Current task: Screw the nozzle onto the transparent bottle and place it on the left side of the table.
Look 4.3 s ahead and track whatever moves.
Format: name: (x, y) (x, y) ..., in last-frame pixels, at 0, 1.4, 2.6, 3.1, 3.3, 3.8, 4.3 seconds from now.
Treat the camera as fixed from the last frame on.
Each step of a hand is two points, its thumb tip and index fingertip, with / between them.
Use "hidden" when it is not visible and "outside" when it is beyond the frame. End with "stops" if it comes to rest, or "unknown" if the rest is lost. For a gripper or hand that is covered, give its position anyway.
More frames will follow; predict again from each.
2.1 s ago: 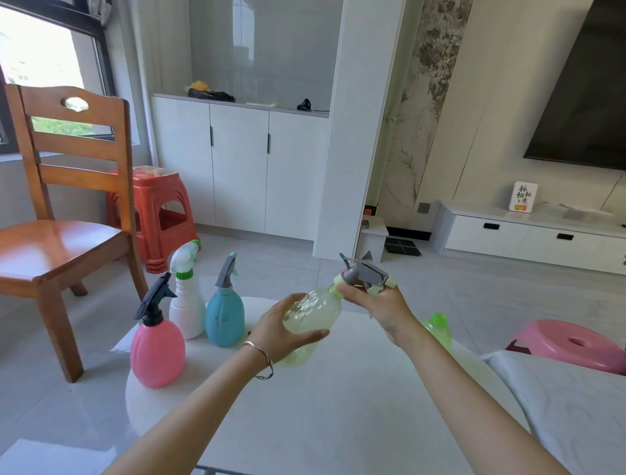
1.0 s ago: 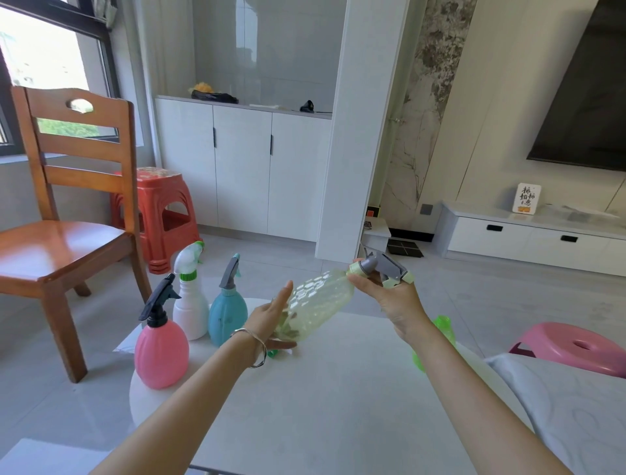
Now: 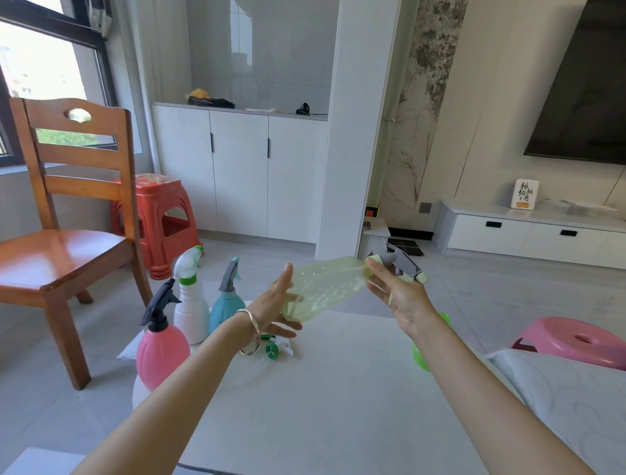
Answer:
transparent spray bottle with gray nozzle: (328, 288) (325, 297) (324, 292) (324, 291) (325, 296) (324, 313) (300, 332)
left hand: (296, 266)/(302, 282) (305, 284)/(299, 287) (308, 309)/(301, 283) (311, 296)/(297, 270) (312, 300)/(310, 293) (320, 327)/(314, 306) (318, 338)/(307, 311)
right hand: (369, 260)/(373, 257) (362, 271)/(366, 270) (360, 267)/(362, 270) (363, 268)/(366, 270) (362, 265)/(361, 259) (350, 268)/(350, 263) (309, 280)/(309, 272)

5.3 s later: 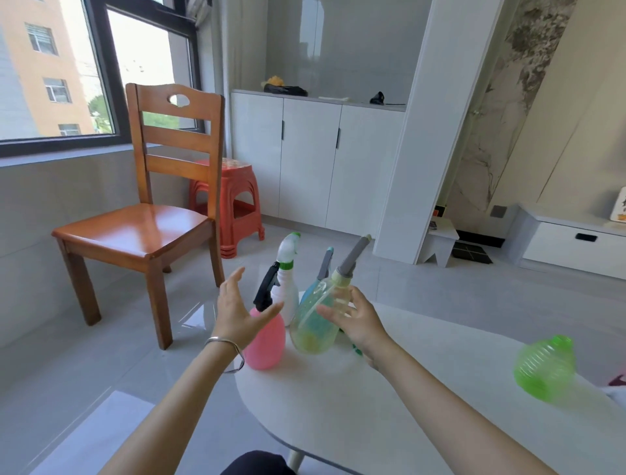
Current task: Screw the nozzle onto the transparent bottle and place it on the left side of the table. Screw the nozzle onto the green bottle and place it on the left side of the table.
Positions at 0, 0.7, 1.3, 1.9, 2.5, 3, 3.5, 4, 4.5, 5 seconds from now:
transparent spray bottle with gray nozzle: (320, 316) (308, 338) stops
green ribbed bottle: (545, 368) (545, 368) (545, 368) (545, 368) (545, 368) (540, 368) (506, 359) (392, 340) (356, 341) (366, 342)
left hand: (280, 304)/(245, 267) (276, 340)/(256, 304) (277, 340)/(251, 302) (310, 300)/(287, 266) (462, 340)/(430, 296) (497, 363)/(464, 319) (491, 369)/(458, 324) (418, 360)/(394, 324) (382, 357)/(353, 313) (392, 360)/(371, 325)
right hand: (316, 304)/(329, 292) (296, 332)/(309, 311) (295, 336)/(310, 309) (342, 319)/(351, 299) (513, 341)/(533, 312) (535, 366)/(572, 352) (501, 359)/(518, 343) (437, 318)/(417, 324) (369, 336)/(358, 330) (374, 344)/(364, 332)

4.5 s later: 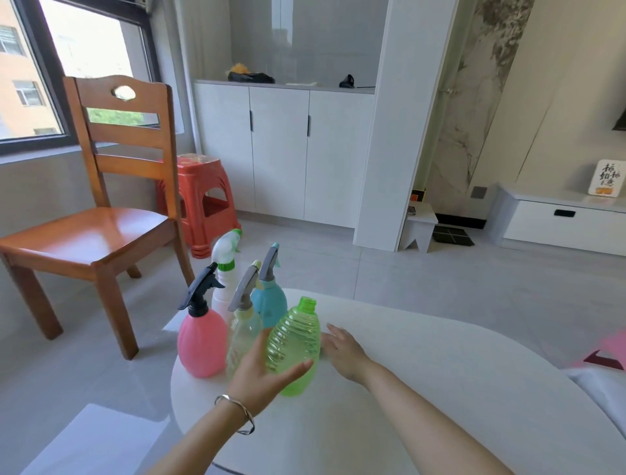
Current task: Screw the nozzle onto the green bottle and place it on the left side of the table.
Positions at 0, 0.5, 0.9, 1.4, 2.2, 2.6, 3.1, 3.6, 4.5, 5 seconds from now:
green ribbed bottle: (293, 346) (305, 347) (306, 355) (352, 353) (340, 355) (348, 359) (366, 357) (356, 346) (377, 348) (387, 354)
white and green spray nozzle: hidden hidden (351, 364) (407, 390) (505, 306) (472, 305) (423, 319) (419, 333) (449, 329) (447, 320)
left hand: (313, 364)/(286, 317) (323, 367)/(303, 329) (325, 377)/(300, 334) (368, 377)/(344, 338) (353, 379)/(331, 332) (361, 387)/(340, 335) (373, 371)/(360, 334) (345, 327)/(348, 331) (375, 352)/(356, 328) (367, 338)/(377, 342)
right hand: (321, 336)/(313, 330) (324, 345)/(316, 332) (352, 366)/(354, 371) (415, 393)/(417, 394) (486, 314)/(479, 308) (454, 314)/(453, 310) (405, 324)/(396, 316) (395, 338)/(390, 333) (418, 326)/(409, 322) (421, 317)/(398, 314)

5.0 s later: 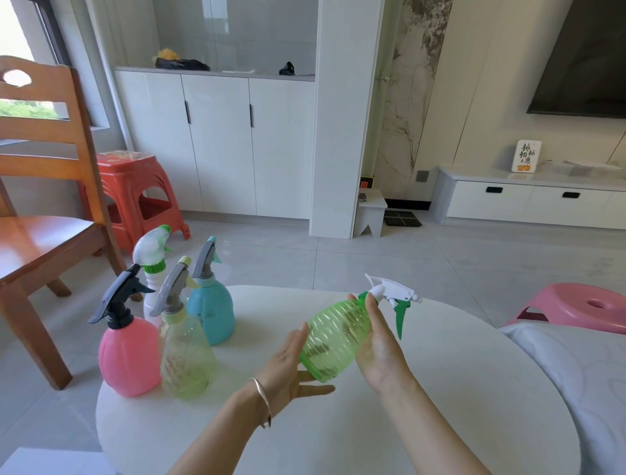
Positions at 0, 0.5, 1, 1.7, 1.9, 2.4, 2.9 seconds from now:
green ribbed bottle: (335, 338) (325, 331) (324, 343) (195, 361) (118, 388) (114, 423) (126, 421)
white and green spray nozzle: (391, 296) (372, 288) (350, 275) (200, 249) (108, 289) (117, 346) (130, 348)
left hand: (312, 325)/(326, 327) (329, 346)/(310, 305) (335, 359)/(319, 324) (204, 399)/(190, 313) (123, 425)/(119, 348) (118, 440)/(105, 389) (128, 438)/(121, 384)
right hand: (365, 296)/(345, 296) (359, 292)/(343, 293) (342, 297)/(326, 297) (207, 345)/(204, 302) (113, 385)/(125, 323) (108, 422)/(128, 380) (122, 417)/(141, 381)

